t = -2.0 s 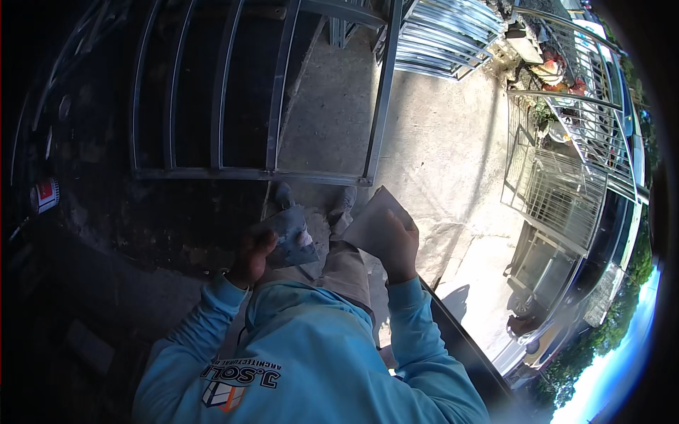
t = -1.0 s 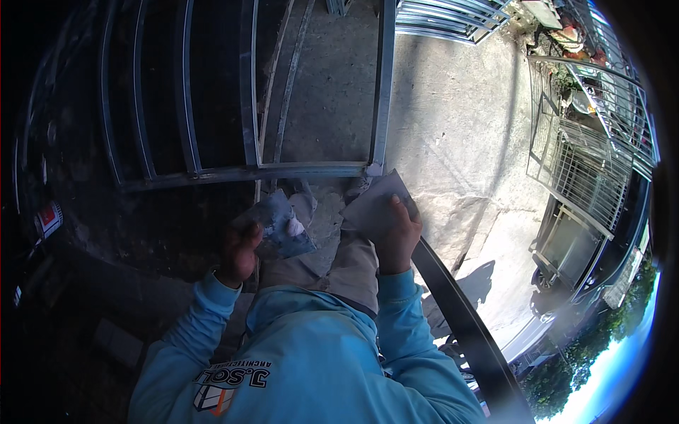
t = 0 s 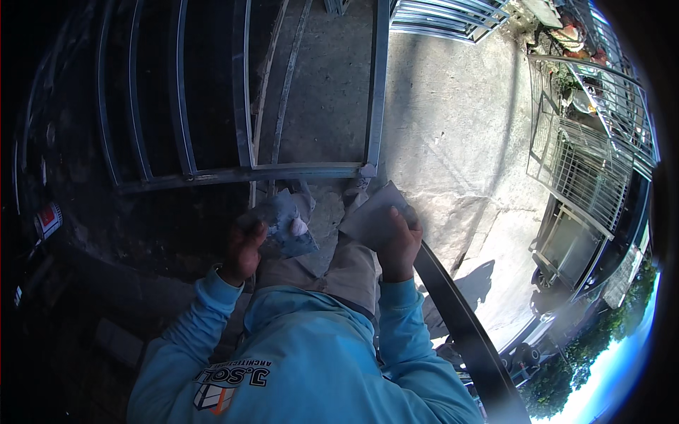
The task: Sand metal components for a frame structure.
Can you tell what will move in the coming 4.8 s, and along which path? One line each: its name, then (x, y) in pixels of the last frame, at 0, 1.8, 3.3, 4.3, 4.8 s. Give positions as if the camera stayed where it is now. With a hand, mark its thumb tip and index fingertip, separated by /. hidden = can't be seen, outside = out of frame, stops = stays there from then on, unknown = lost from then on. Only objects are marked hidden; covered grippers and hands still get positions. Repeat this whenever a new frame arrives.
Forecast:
dark metal plate with pink filler: (280, 226) (323, 249) (285, 243) (312, 252) (267, 217)
light gray metal putty spreader: (378, 217) (380, 259) (365, 203) (358, 256) (375, 183)
left hand: (261, 223)/(273, 210) (317, 229)/(333, 223) (279, 236)/(285, 229) (309, 243)/(323, 226) (256, 219)/(261, 189)
right hand: (392, 211)/(391, 206) (387, 244)/(386, 236) (393, 189)/(386, 188) (357, 245)/(360, 235) (368, 191)/(378, 187)

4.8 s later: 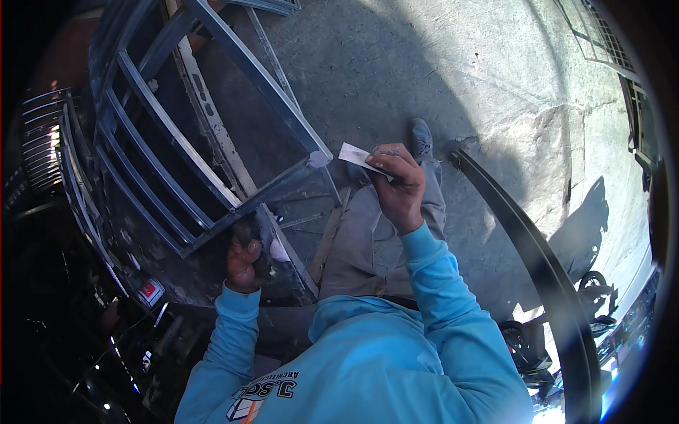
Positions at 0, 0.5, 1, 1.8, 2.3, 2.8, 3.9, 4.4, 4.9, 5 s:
dark metal plate with pink filler: (267, 242) (264, 244) (268, 244) (277, 254) (281, 251) (283, 253) (311, 239) (281, 198) (182, 83) (182, 67)
light gray metal putty spreader: (364, 160) (349, 153) (366, 173) (381, 179) (379, 169) (368, 185) (401, 160) (432, 76) outside outside
left hand: (253, 248)/(255, 220) (242, 243)/(244, 221) (253, 248)/(253, 222) (266, 255)/(264, 229) (270, 253)/(269, 227) (271, 253)/(273, 225) (297, 231)/(299, 203) (229, 196)/(246, 150) (174, 92)/(168, 70) (188, 77)/(164, 63)
right hand: (364, 172)/(367, 164) (344, 161)/(345, 151) (367, 169)/(369, 161) (374, 148)/(380, 150) (368, 136)/(371, 142) (365, 178)/(372, 168) (398, 138)/(400, 135) (410, 49)/(408, 41) outside outside

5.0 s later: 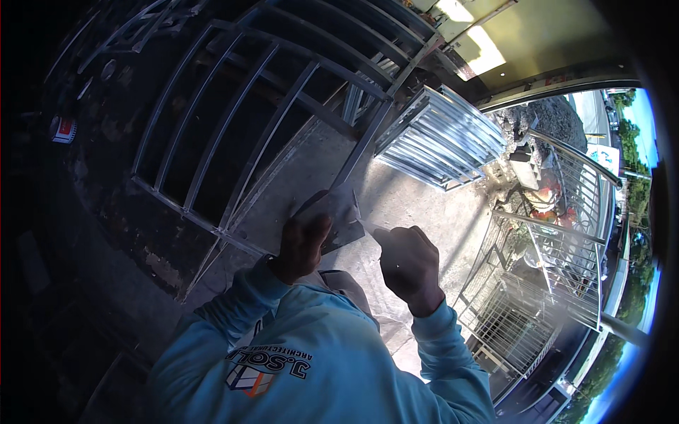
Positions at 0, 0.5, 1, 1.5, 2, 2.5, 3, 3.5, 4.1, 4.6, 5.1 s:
dark metal plate with pink filler: (331, 219) (371, 203) (340, 172) (331, 163) (344, 158) (349, 145) (319, 150) (308, 169) (310, 183) (357, 171) (353, 123)
light gray metal putty spreader: (386, 242) (416, 171) (408, 131) (407, 131) (418, 137) (421, 146) (411, 107) (386, 84) (426, 126) (447, 135) (430, 108)
left hand: (326, 224)/(330, 199) (368, 204)/(375, 189) (333, 166)/(337, 161) (324, 156)/(328, 150) (342, 152)/(343, 145) (337, 137)/(346, 128) (313, 150)/(312, 133) (299, 170)/(300, 160) (302, 189)/(301, 179) (340, 175)/(336, 162) (337, 120)/(330, 110)
right hand: (390, 247)/(378, 233) (419, 174)/(418, 163) (410, 113)/(407, 120) (411, 115)/(409, 119) (419, 122)/(418, 127) (420, 131)/(417, 135) (411, 101)/(408, 100) (380, 78)/(362, 84) (412, 125)/(395, 112) (442, 138)/(401, 107) (421, 109)/(392, 82)

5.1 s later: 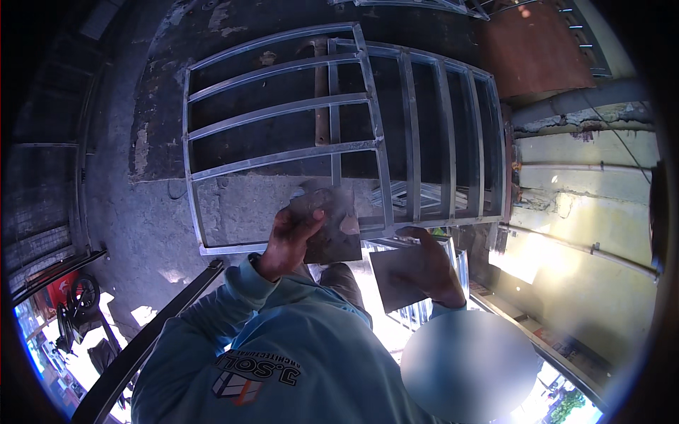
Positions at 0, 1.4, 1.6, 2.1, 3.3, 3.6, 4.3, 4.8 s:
dark metal plate with pink filler: (329, 227) (310, 202) (310, 200) (335, 200) (312, 189) (305, 181) (290, 167) (324, 148)
light gray metal putty spreader: (401, 278) (400, 175) (400, 173) (382, 217) (352, 181) (391, 143) (343, 105) (400, 175)
left hand: (318, 213)/(329, 197) (300, 205)/(306, 198) (302, 201)/(307, 197) (330, 195)/(343, 185) (305, 192)/(317, 169) (294, 176)/(303, 162) (279, 165)/(298, 150) (316, 153)/(323, 133)
right hand: (395, 270)/(401, 227) (404, 163)/(406, 158) (406, 161)/(411, 157) (388, 197)/(395, 187) (346, 193)/(340, 184) (387, 130)/(389, 130) (354, 117)/(339, 98) (415, 182)/(399, 164)

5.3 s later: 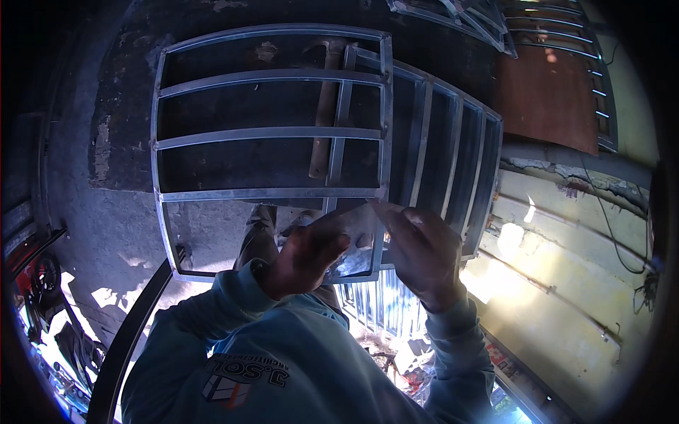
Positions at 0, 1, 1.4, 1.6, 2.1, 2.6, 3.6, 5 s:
dark metal plate with pink filler: (343, 243) (307, 210) (317, 204) (318, 204) (328, 200) (315, 193) (334, 168) (314, 162)
light gray metal putty spreader: (395, 216) (405, 161) (414, 165) (403, 160) (408, 186) (405, 186) (395, 186) (409, 111)
left hand: (345, 251)/(355, 225) (287, 220)/(306, 204) (304, 207)/(314, 196) (302, 207)/(316, 196) (316, 202)/(327, 189) (304, 200)/(318, 182) (329, 172)/(339, 147) (306, 176)/(312, 148)
right hand: (400, 227)/(400, 213) (402, 144)/(410, 132) (410, 148)/(418, 138) (399, 144)/(407, 133) (408, 162)/(413, 143) (374, 99)/(372, 100) (412, 205)/(396, 181) (405, 97)/(410, 84)

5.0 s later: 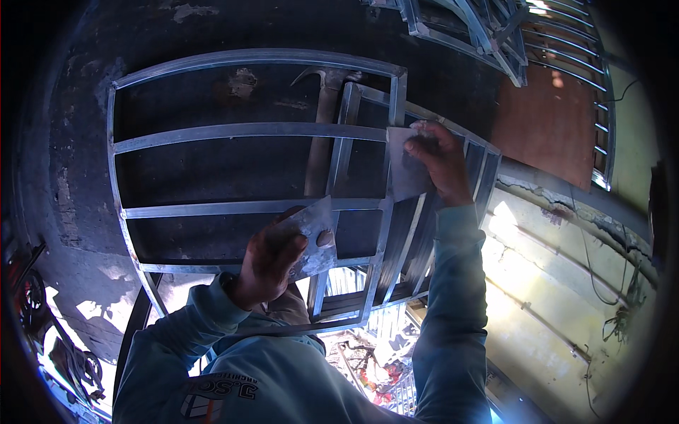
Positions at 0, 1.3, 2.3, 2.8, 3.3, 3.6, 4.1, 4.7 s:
dark metal plate with pink filler: (308, 240) (332, 225) (331, 234) (324, 213) (349, 231) (322, 221) (316, 216) (315, 215)
light gray metal putty spreader: (412, 162) (423, 200) (385, 257) (399, 214) (416, 181) (438, 110) (435, 108) (435, 103)
left hand: (299, 253)/(305, 226) (317, 215)/(337, 203) (315, 214)/(350, 209) (314, 209)/(323, 183) (345, 232)/(355, 201) (325, 230)/(326, 198) (313, 218)/(317, 192) (309, 216)/(315, 191)
right hand: (410, 145)/(416, 127) (408, 184)/(418, 158) (388, 271)/(382, 268) (413, 230)/(418, 214) (421, 189)/(427, 168) (436, 88)/(440, 75) (427, 85)/(431, 78) (431, 80)/(436, 76)

